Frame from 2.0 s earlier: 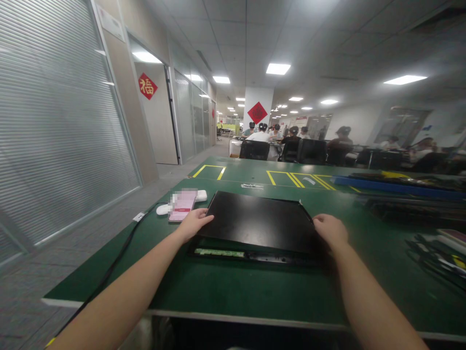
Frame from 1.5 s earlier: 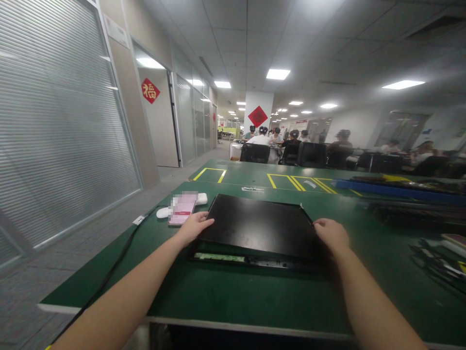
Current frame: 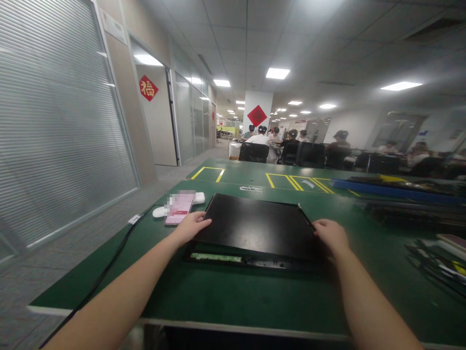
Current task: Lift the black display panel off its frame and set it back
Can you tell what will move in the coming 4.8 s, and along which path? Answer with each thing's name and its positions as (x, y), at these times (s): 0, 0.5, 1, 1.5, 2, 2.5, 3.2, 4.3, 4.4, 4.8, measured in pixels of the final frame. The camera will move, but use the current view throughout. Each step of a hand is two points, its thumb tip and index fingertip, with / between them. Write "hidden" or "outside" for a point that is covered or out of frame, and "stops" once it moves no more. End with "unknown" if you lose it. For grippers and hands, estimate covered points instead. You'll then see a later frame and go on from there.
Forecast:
left hand: (216, 221)/(215, 218) (213, 221)/(213, 219) (211, 217)/(212, 214) (208, 223)/(209, 222) (208, 225)/(208, 226) (207, 228)/(207, 227) (208, 230)/(207, 228) (206, 253)/(218, 232) stops
right hand: (316, 226)/(312, 226) (315, 226)/(311, 226) (315, 226)/(311, 226) (315, 226)/(311, 226) (315, 226)/(312, 226) (315, 226)/(312, 226) (315, 226)/(312, 225) (308, 228)/(302, 226) stops

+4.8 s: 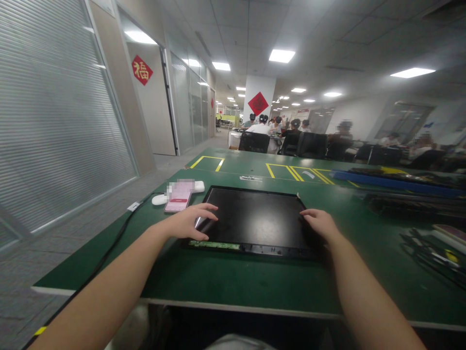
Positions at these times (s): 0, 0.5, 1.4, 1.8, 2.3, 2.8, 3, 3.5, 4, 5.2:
left hand: (206, 239)/(218, 221) (206, 238)/(217, 222) (199, 215)/(213, 211) (197, 216)/(210, 217) (199, 217)/(212, 215) (197, 216)/(211, 214) (198, 216)/(211, 215) (199, 215)/(210, 210) stops
right hand: (306, 217)/(300, 215) (306, 216)/(300, 215) (308, 219)/(304, 214) (311, 220)/(306, 217) stops

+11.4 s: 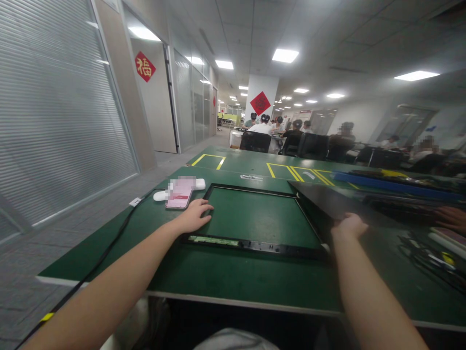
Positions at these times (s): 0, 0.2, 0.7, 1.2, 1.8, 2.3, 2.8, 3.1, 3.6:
left hand: (211, 217)/(214, 210) (211, 217)/(214, 210) (213, 218)/(214, 208) (215, 220)/(214, 209) (215, 220)/(214, 209) (212, 219)/(214, 211) (198, 210)/(209, 204) stops
right hand: (342, 215)/(356, 215) (339, 219)/(351, 218) (336, 221)/(341, 217) stops

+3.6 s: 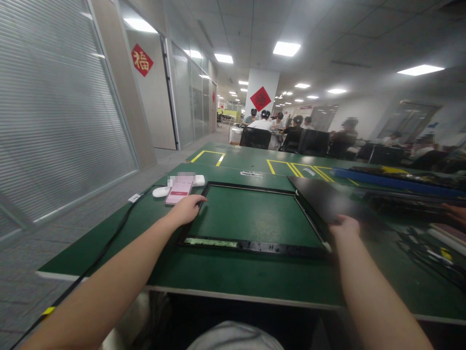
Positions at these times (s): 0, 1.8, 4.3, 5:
black display panel: (336, 205) (275, 182) (252, 203) (252, 204)
left hand: (197, 206)/(206, 201) (197, 179)/(210, 183) (206, 202)/(205, 189) (206, 204)/(206, 192)
right hand: (335, 216)/(341, 213) (336, 197)/(330, 192) unknown

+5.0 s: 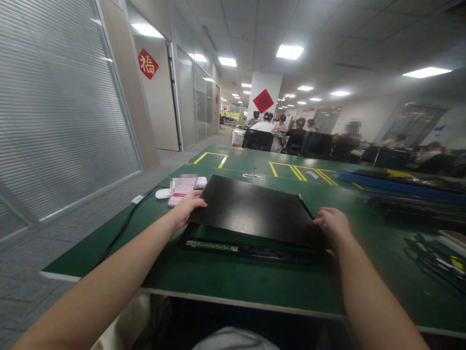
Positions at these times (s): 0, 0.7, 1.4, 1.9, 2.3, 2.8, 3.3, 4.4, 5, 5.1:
left hand: (208, 206)/(209, 194) (208, 207)/(209, 195) (209, 207)/(208, 196) (215, 203)/(208, 197) (217, 200)/(208, 197) (212, 203)/(209, 197) stops

